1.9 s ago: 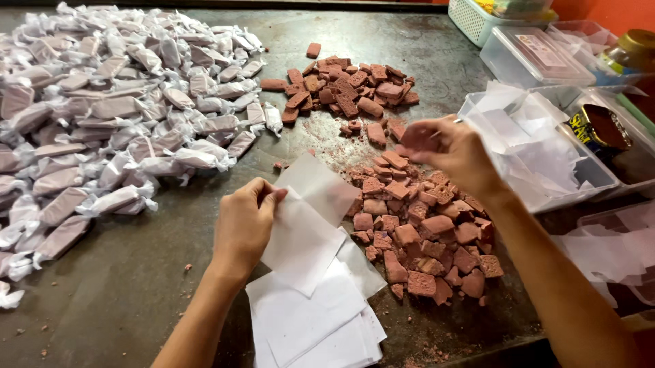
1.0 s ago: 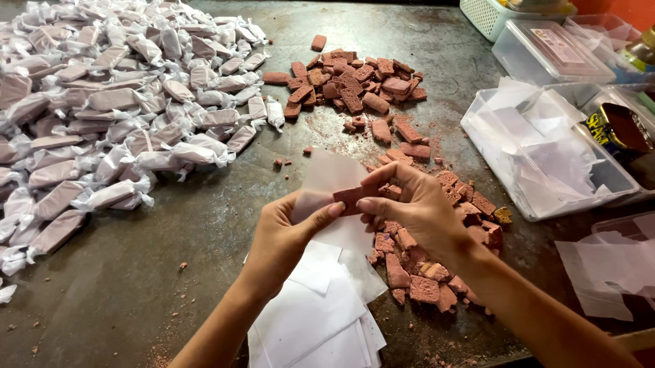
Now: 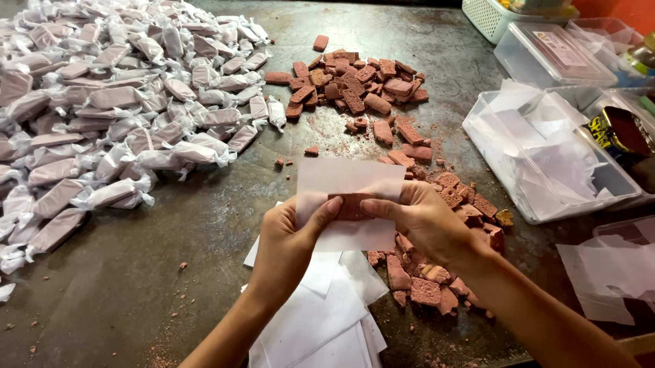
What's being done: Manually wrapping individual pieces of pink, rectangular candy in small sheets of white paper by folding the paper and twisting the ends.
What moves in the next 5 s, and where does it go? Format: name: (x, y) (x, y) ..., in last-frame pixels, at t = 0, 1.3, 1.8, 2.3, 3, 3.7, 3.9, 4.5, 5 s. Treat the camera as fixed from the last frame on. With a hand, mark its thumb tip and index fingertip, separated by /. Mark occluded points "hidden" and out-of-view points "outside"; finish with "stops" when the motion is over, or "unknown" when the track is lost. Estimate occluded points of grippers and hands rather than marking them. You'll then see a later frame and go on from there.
white wrapping paper sheet: (349, 202) (351, 209) (354, 202) (241, 73) hidden hidden hidden hidden hidden
pink rectangular candy: (401, 158) (401, 158) (401, 158) (401, 158) (381, 154) (353, 179) stops
white wrapping paper sheet: (317, 269) (317, 269) (317, 269) (317, 269) (313, 189) (299, 205) (292, 201) (277, 199) (279, 204)
left hand: (342, 200)/(348, 204) (352, 226)/(347, 208) (334, 210)/(339, 222) (231, 161)/(218, 112) (282, 182)/(293, 179) (270, 194)/(263, 186) (266, 192)/(269, 187) (242, 184)/(238, 160) (247, 177)/(250, 179)
right hand: (365, 202)/(355, 194) (363, 210)/(363, 203) (382, 182)/(380, 191) (418, 147)/(410, 145) (410, 158)/(399, 153) (381, 177)/(367, 173) (381, 178)/(366, 174) (384, 180)/(373, 174) (384, 181)/(372, 177)

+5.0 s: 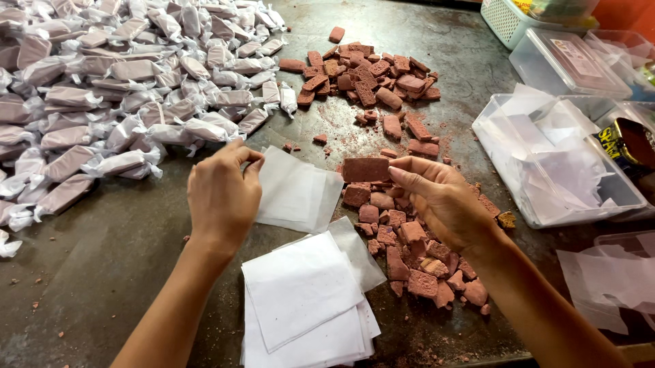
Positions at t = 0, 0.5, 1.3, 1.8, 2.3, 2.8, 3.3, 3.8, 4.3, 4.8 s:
pink rectangular candy: (366, 170) (344, 191) (355, 198) (358, 192) (358, 202) (370, 191) (363, 170) hidden hidden hidden
white wrapping paper sheet: (291, 186) (335, 193) (356, 200) (357, 192) (358, 202) (369, 191) (364, 169) hidden hidden hidden
pink rectangular candy: (424, 148) (424, 148) (424, 148) (424, 148) (424, 148) (424, 148) (424, 148) (420, 152) (411, 135) (353, 198)
white wrapping paper sheet: (311, 200) (311, 200) (311, 200) (311, 200) (311, 200) (311, 200) (311, 200) (286, 188) (326, 199) (354, 202)
left hand: (260, 159)/(262, 162) (333, 182)/(316, 164) (343, 192)/(334, 162) (367, 217)/(358, 212) (358, 210)/(356, 203) (353, 216)/(355, 177) (331, 204)/(338, 195) (251, 176)/(238, 181) (313, 180)/(306, 178) (350, 206)/(336, 185)
right hand: (395, 173)/(383, 168) (374, 197)/(362, 191) (377, 193)/(372, 186) (377, 199)/(369, 194) (372, 205)/(367, 199) (396, 179)/(403, 176) (394, 159)/(376, 163) (428, 166)/(431, 156) (418, 147)/(429, 136) (360, 200)/(358, 187)

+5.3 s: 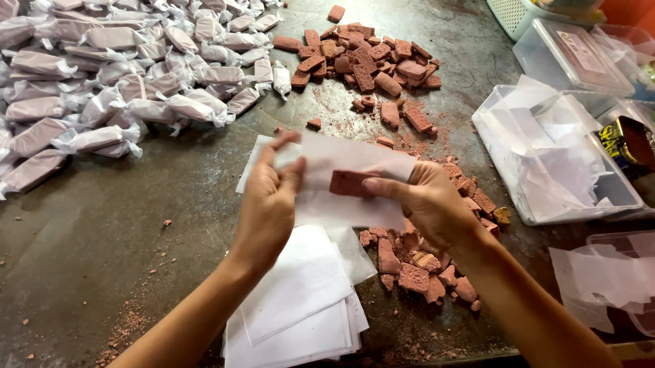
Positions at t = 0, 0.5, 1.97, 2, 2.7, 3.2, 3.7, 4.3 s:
white wrapping paper sheet: (351, 184) (342, 176) (298, 27) (265, 10) hidden hidden hidden hidden
pink rectangular candy: (417, 118) (417, 118) (417, 118) (417, 118) (385, 149) (356, 179) (352, 184) (351, 182)
white wrapping paper sheet: (256, 164) (256, 164) (256, 164) (256, 164) (268, 155) (360, 188) (359, 190) (362, 186)
left hand: (304, 165)/(303, 140) (331, 180)/(306, 187) (270, 147)/(259, 104) (255, 134)/(228, 74) (252, 169)/(236, 165) (335, 176)/(348, 187) (341, 192)/(337, 193) (336, 169)/(339, 193)
right hand: (372, 185)/(367, 176) (364, 212)/(383, 119) (427, 132)/(419, 130) (437, 130)/(432, 124) (418, 160)/(423, 150) (370, 174)/(367, 183) (367, 187)/(356, 174) (363, 184)/(364, 173)

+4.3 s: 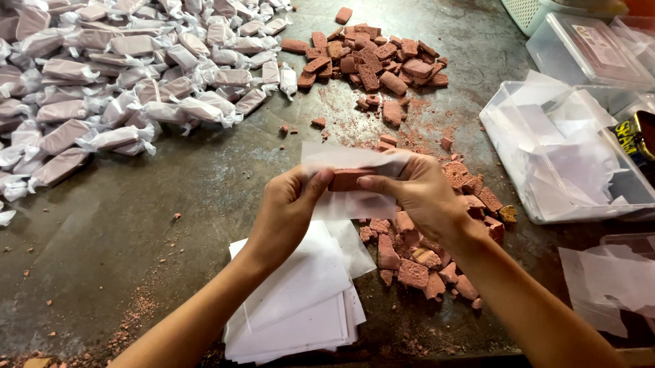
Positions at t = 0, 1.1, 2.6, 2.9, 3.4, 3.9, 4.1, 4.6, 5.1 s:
white wrapping paper sheet: (351, 181) (340, 174) (176, 18) hidden hidden hidden hidden hidden hidden
pink rounded candy: (392, 113) (392, 113) (392, 113) (392, 113) (392, 113) (435, 124) (441, 120) stops
pink rectangular candy: hidden hidden hidden hidden (369, 73) (369, 73) (369, 73) (378, 93) (376, 97)
left hand: (331, 166)/(335, 190) (335, 184)/(311, 147) (269, 126)/(255, 105) (390, 159)/(368, 124) (397, 119)/(358, 96) (405, 131)/(401, 132) (358, 95)/(351, 51) (345, 53)/(350, 39) (367, 85)/(368, 62)
right hand: (361, 181)/(362, 171) (357, 194)/(361, 139) (503, 97)/(495, 95) (478, 153)/(476, 142) (472, 162)/(470, 151) (475, 161)/(472, 149) (476, 162)/(475, 151) (478, 155)/(473, 150) (478, 154)/(475, 150)

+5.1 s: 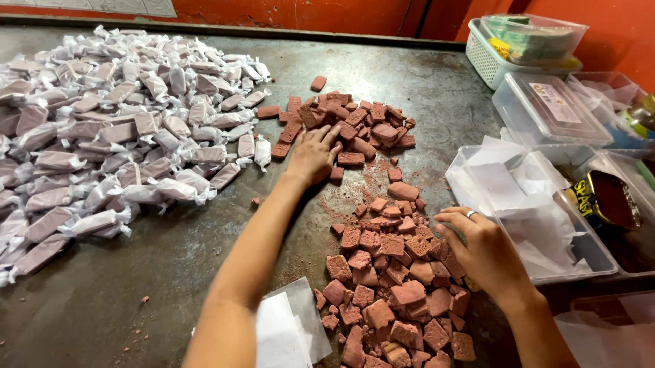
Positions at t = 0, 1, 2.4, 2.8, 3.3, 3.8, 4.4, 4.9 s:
pink rectangular candy: (350, 159) (363, 181) hidden hidden hidden hidden hidden hidden
left hand: (340, 150)/(341, 129) (344, 176)/(333, 156) (366, 189)/(372, 177) (354, 128)/(347, 126) (304, 138)/(306, 128) (297, 126)/(302, 119) (337, 126)/(312, 114) (308, 117)/(315, 96)

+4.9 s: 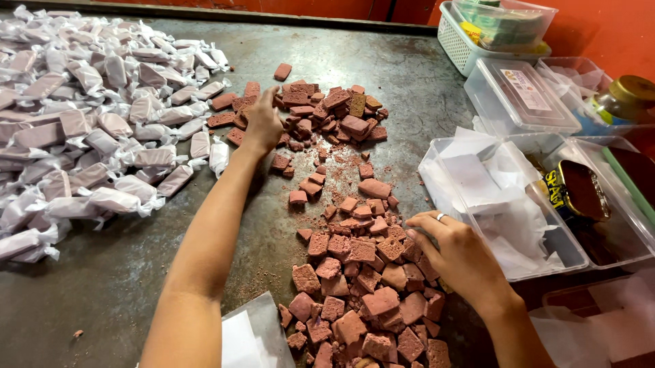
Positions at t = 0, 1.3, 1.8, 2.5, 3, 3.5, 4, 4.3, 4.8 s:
left hand: (274, 111)/(280, 87) (329, 138)/(319, 111) (312, 115)/(329, 119) (341, 142)/(340, 142) (322, 144)/(330, 125) (326, 142)/(331, 129) (351, 149)/(354, 142) (351, 134)/(353, 126) (383, 207)/(378, 195)

